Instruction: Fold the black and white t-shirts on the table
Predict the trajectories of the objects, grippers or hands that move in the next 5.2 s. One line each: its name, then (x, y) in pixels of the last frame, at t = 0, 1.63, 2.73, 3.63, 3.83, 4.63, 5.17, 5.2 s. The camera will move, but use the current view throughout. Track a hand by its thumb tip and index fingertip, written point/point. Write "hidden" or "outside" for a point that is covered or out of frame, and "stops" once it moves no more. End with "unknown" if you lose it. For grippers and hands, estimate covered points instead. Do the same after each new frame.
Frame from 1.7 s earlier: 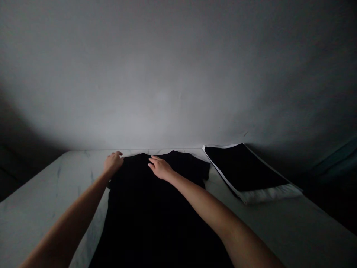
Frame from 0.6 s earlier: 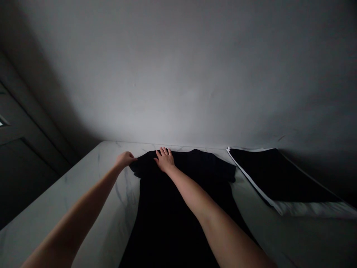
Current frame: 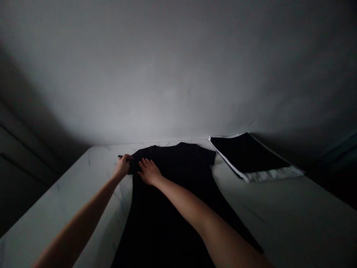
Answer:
black short-sleeved t-shirt: (174, 201) (167, 187) (172, 196) (172, 200) (173, 198) (174, 200) stops
left hand: (128, 162)/(131, 158) (204, 158)/(196, 148) (192, 152)/(189, 144) (159, 155)/(152, 150) (171, 184)/(172, 172) (118, 259)/(120, 230) (111, 266)/(115, 265) (113, 264)/(118, 261)
right hand: (137, 173)/(139, 163) (208, 144)/(210, 146) (194, 146)/(197, 141) (178, 159)/(184, 152) (174, 200)/(170, 182) (234, 227)/(228, 208) (245, 233)/(234, 219) (241, 231)/(231, 218)

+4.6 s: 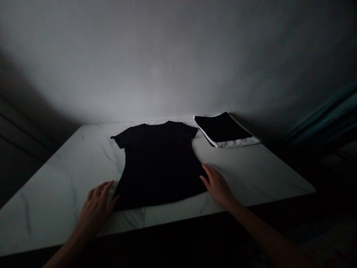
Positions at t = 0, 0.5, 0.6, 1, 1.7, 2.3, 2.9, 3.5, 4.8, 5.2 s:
black short-sleeved t-shirt: (158, 160) (159, 161) (159, 161) (158, 163) (160, 164) (161, 165) (168, 166) (170, 165) (170, 166) (169, 161)
left hand: (117, 196)/(117, 180) (112, 199)/(115, 199) (114, 198)/(117, 198) unknown
right hand: (201, 175)/(199, 165) (208, 178)/(202, 172) (205, 177)/(200, 171) (166, 215)/(153, 208) (166, 146)/(167, 139) (121, 141)/(112, 141) (153, 128)/(149, 129) (162, 132)/(156, 133) (148, 136)/(150, 131) (141, 176)/(143, 162)

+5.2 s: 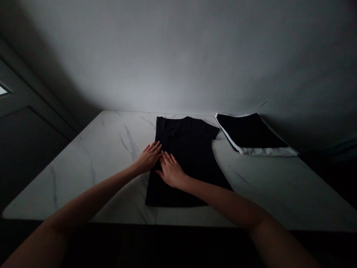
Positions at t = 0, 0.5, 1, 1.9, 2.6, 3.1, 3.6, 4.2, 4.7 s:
left hand: (160, 155)/(162, 146) (156, 197)/(160, 174) (165, 125)/(167, 121) (165, 126)/(165, 119) (160, 117)/(158, 114) (163, 119)/(163, 115) (169, 126)/(173, 123) (172, 127)/(174, 121) unknown
right hand: (155, 170)/(158, 156) (152, 204)/(154, 182) (176, 123)/(178, 122) (179, 121)/(178, 122) (190, 119)/(191, 119) (180, 122)/(179, 119) (173, 138)/(169, 136) (175, 127)/(175, 128) (177, 125)/(179, 125)

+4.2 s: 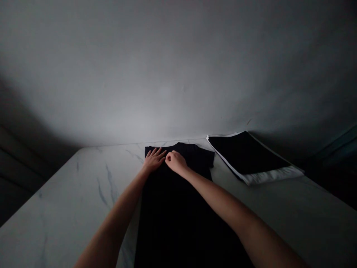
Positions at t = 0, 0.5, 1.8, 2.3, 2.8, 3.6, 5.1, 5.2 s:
black short-sleeved t-shirt: (178, 201) (177, 202) (178, 194) (173, 192) (172, 196) (172, 206) (171, 194) (170, 194)
right hand: (167, 159)/(167, 161) (169, 155)/(171, 154) (196, 156)/(196, 153) (208, 176)/(209, 173) (209, 181)/(212, 177) (197, 205)/(193, 200) (182, 163)/(183, 156) (182, 164)/(183, 156)

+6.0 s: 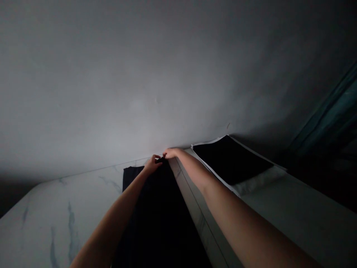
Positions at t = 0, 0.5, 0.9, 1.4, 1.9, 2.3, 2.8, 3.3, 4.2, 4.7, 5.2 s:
black short-sleeved t-shirt: (156, 216) (155, 218) (157, 225) (157, 225) (156, 225) (155, 227) (156, 235) (156, 238) (156, 247) (160, 260) (159, 252)
left hand: (162, 163)/(159, 158) (159, 167)/(154, 164) (152, 169)/(149, 171) (149, 172)/(146, 174) (147, 173)/(145, 173) (153, 175)/(153, 173) (152, 187)/(158, 183) (157, 191)/(157, 191) (197, 246)/(204, 227) outside (174, 227)/(168, 220)
right hand: (165, 143)/(167, 147) (169, 157)/(167, 154) (161, 173)/(163, 164) (160, 172)/(160, 164) (158, 168)/(161, 158) (163, 170)/(164, 159) (158, 203)/(158, 187) (168, 197)/(162, 195) outside outside outside

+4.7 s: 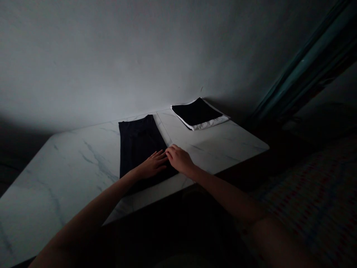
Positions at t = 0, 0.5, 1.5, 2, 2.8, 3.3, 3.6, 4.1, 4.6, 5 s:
black short-sleeved t-shirt: (143, 150) (143, 151) (144, 150) (142, 152) (142, 150) (145, 154) (143, 152) (142, 150) (142, 151) (144, 158)
left hand: (166, 167)/(172, 159) (152, 143)/(149, 142) (159, 156)/(157, 153) (163, 176)/(163, 179) (154, 136)/(155, 129) (146, 126)/(146, 121) (140, 143)/(140, 133) (141, 196)/(142, 175) (127, 187)/(137, 182) (125, 209)/(139, 202)
right hand: (167, 152)/(165, 153) (167, 176)/(161, 168) (161, 145)/(157, 142) (153, 152)/(149, 143) (156, 149)/(148, 150) (145, 122)/(145, 117) (150, 140)/(147, 133) (163, 182)/(157, 165) (172, 170)/(160, 170) (179, 178)/(169, 183)

